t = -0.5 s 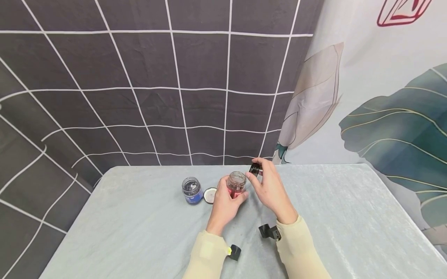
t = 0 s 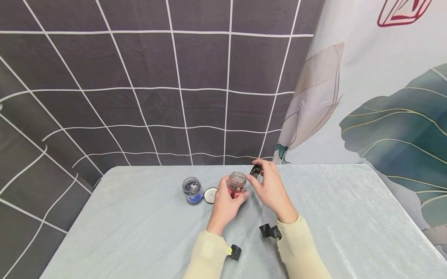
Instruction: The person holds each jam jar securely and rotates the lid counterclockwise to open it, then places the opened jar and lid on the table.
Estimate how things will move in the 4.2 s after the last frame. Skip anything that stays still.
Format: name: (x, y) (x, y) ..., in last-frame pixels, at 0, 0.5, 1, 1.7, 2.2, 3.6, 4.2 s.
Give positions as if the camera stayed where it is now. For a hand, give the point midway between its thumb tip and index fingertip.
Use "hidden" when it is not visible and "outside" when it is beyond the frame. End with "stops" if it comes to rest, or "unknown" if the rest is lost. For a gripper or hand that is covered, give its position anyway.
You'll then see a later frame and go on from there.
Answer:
black jar lid with white lining: (256, 170) (257, 172) (258, 174) (259, 177) (258, 179) (254, 188) (254, 191)
right hand: (254, 171) (254, 172) (256, 174) (255, 178) (256, 180) (254, 188) (254, 192)

